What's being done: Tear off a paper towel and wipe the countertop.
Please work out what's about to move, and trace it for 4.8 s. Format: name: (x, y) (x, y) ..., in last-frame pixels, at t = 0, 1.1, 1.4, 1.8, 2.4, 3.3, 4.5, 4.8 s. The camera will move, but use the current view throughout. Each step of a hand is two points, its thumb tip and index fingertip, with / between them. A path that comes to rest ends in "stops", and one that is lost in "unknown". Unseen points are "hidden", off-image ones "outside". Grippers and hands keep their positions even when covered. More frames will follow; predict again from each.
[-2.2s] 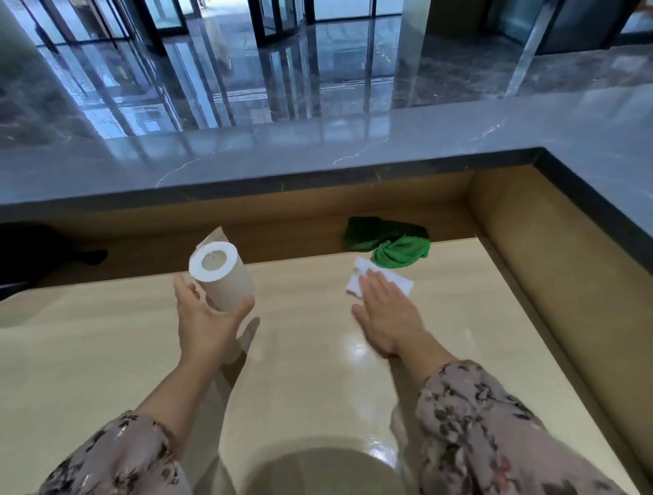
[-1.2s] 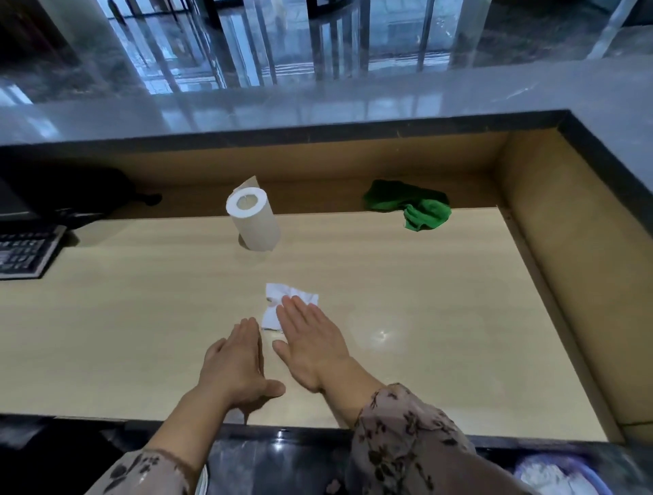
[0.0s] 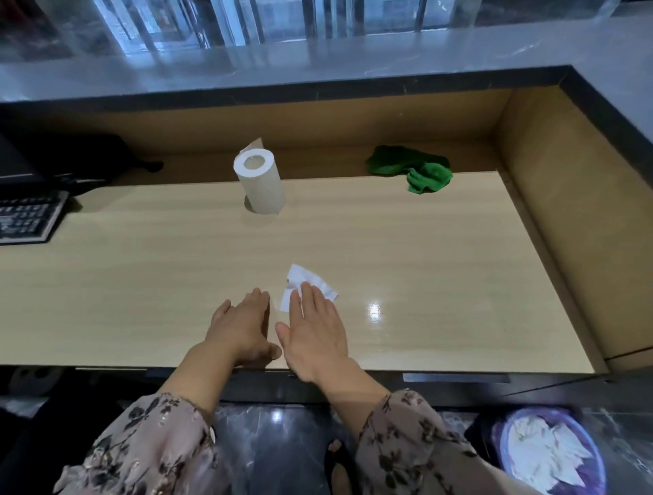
folded white paper towel: (306, 288) (531, 305) (354, 304) (308, 314) (546, 303) (434, 241) (454, 199) (479, 196)
left hand: (282, 343)/(270, 307) (299, 353)/(291, 299) (270, 350)/(270, 309) (282, 339)/(281, 305) (346, 327)/(351, 273) (324, 297)/(327, 263) (334, 231)/(335, 217) (377, 201)/(385, 179)
right hand: (280, 317)/(297, 284) (490, 317)/(529, 303) (324, 332)/(357, 299) (296, 349)/(305, 307) (519, 325)/(553, 304) (423, 262)/(438, 236) (442, 210)/(462, 193) (456, 205)/(472, 193)

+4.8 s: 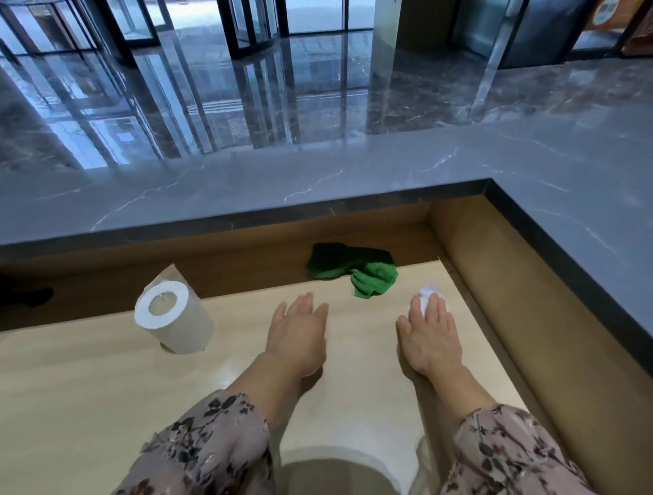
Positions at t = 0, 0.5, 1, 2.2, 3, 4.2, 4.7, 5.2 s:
folded white paper towel: (428, 299) (431, 298) (424, 254) (361, 246) (223, 267) (222, 298) (355, 264) (397, 254)
dark green cloth: (354, 267) (354, 267) (322, 287) (277, 347) (258, 355) (258, 355) (281, 343) (318, 276)
left hand: (320, 326)/(327, 294) (373, 296)/(369, 267) (323, 309)/(318, 291) (280, 384)/(277, 320) (277, 393)/(277, 324) (242, 415)/(251, 343) (270, 347)/(270, 317) (304, 269)/(303, 276)
right hand: (407, 313)/(420, 292) (413, 312)/(428, 292) (400, 271)/(409, 266) (353, 267)/(362, 282) (226, 293)/(236, 301) (221, 326)/(223, 300) (352, 287)/(353, 273) (390, 275)/(393, 265)

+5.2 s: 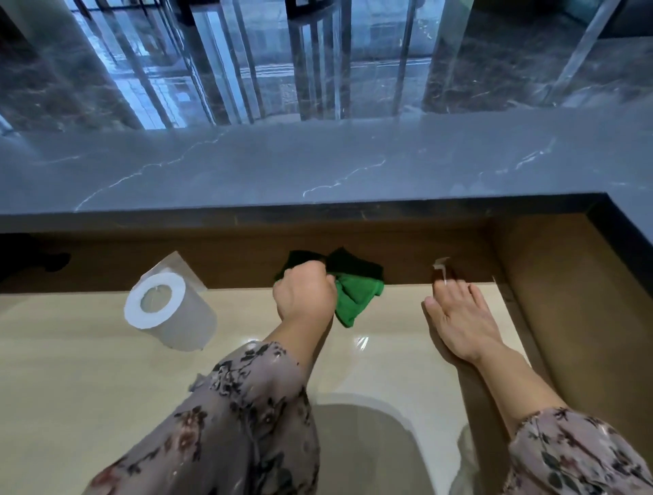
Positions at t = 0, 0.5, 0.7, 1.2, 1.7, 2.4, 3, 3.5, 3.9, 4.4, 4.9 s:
white paper towel roll: (170, 310) (170, 310) (170, 310) (170, 310) (199, 298) (246, 269) stops
folded white paper towel: (442, 267) (439, 269) (398, 290) (213, 380) (336, 326) (231, 328) (184, 306) (136, 319) (95, 336) (164, 261) (71, 339)
left hand: (325, 272)/(324, 280) (317, 288)/(322, 259) (282, 323)/(290, 298) (178, 352)/(116, 334) (218, 299)/(174, 267) (202, 290)/(153, 262) (88, 484)/(54, 441) outside/(59, 431) (114, 489)/(56, 424) (119, 491)/(58, 425) outside/(70, 435)
right hand: (430, 294)/(434, 279) (424, 296)/(434, 278) (385, 322)/(397, 290) (210, 453)/(228, 414) (328, 372)/(339, 318) (217, 374)/(233, 326) (177, 341)/(187, 305) (140, 351)/(140, 316) (101, 373)/(102, 334) (160, 287)/(187, 289) (89, 365)/(72, 335)

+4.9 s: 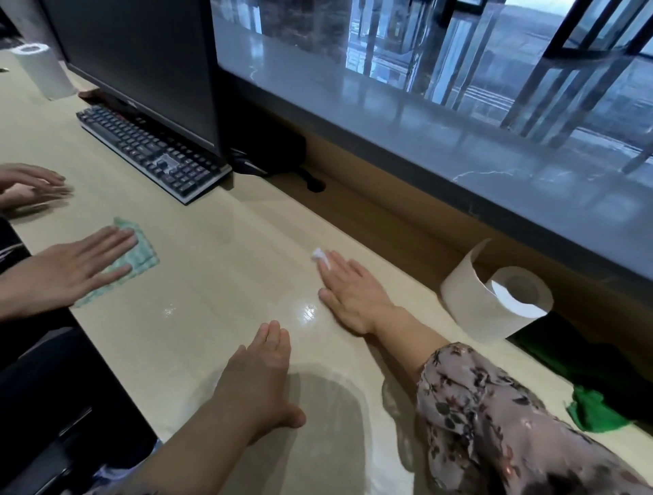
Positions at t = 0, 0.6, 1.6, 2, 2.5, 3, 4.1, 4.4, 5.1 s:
folded white paper towel: (320, 256) (327, 234) (234, 374) (301, 291) (444, 394) (240, 390) (218, 394) outside (256, 450)
left hand: (309, 413)/(289, 330) (307, 408)/(286, 316) (234, 477)/(215, 415) (225, 470)/(199, 442) (228, 476)/(207, 448) (194, 493)/(193, 435) (145, 454)/(160, 445) (172, 478)/(198, 452) outside/(225, 469)
right hand: (323, 286)/(319, 253) (323, 262)/(323, 235) (222, 429)/(236, 373) (288, 320)/(302, 284) (416, 427)/(440, 388) (219, 438)/(247, 384) (191, 441)/(224, 389) outside outside/(261, 441)

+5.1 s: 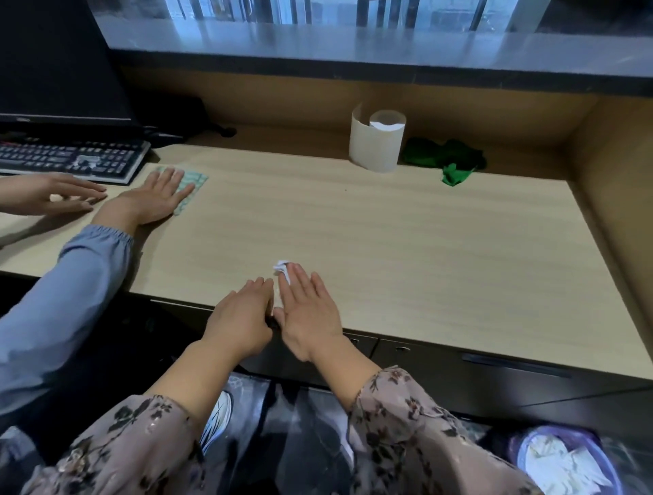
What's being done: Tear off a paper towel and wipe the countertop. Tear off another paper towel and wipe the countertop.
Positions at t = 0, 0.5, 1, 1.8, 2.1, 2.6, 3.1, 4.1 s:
folded white paper towel: (282, 270) (467, 300) (652, 394) outside hidden hidden hidden hidden
left hand: (258, 318)/(269, 289) (376, 320)/(384, 295) (603, 402)/(609, 369) outside outside/(643, 476) outside outside (571, 348)/(550, 308)
right hand: (277, 302)/(282, 268) (464, 335)/(458, 291) outside/(646, 410) outside outside outside outside (652, 333)/(621, 328)

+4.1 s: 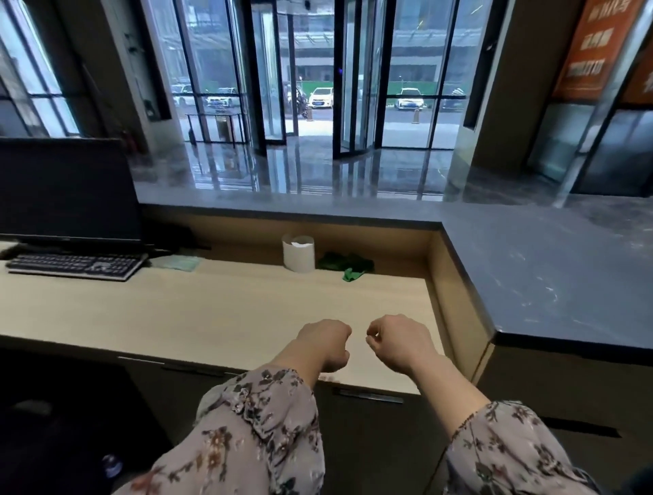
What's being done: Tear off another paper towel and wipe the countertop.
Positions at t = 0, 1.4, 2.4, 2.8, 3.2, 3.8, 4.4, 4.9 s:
white paper towel sheet: hidden hidden (311, 280) (324, 271) (314, 272) (318, 281) (320, 244) (346, 204)
left hand: (344, 347)/(345, 331) (276, 258)/(279, 260) (288, 249)/(297, 234) (301, 249)/(307, 241) (300, 248)/(294, 243) (301, 247)/(290, 246) (286, 248)/(277, 247) (262, 241)/(252, 236)
right hand: (368, 330)/(367, 335) (308, 274)/(308, 281) (321, 276)/(325, 272) (328, 271)/(327, 276) (310, 266)/(314, 274) (313, 273)/(319, 278) (328, 235)/(325, 238) (338, 209)/(340, 206)

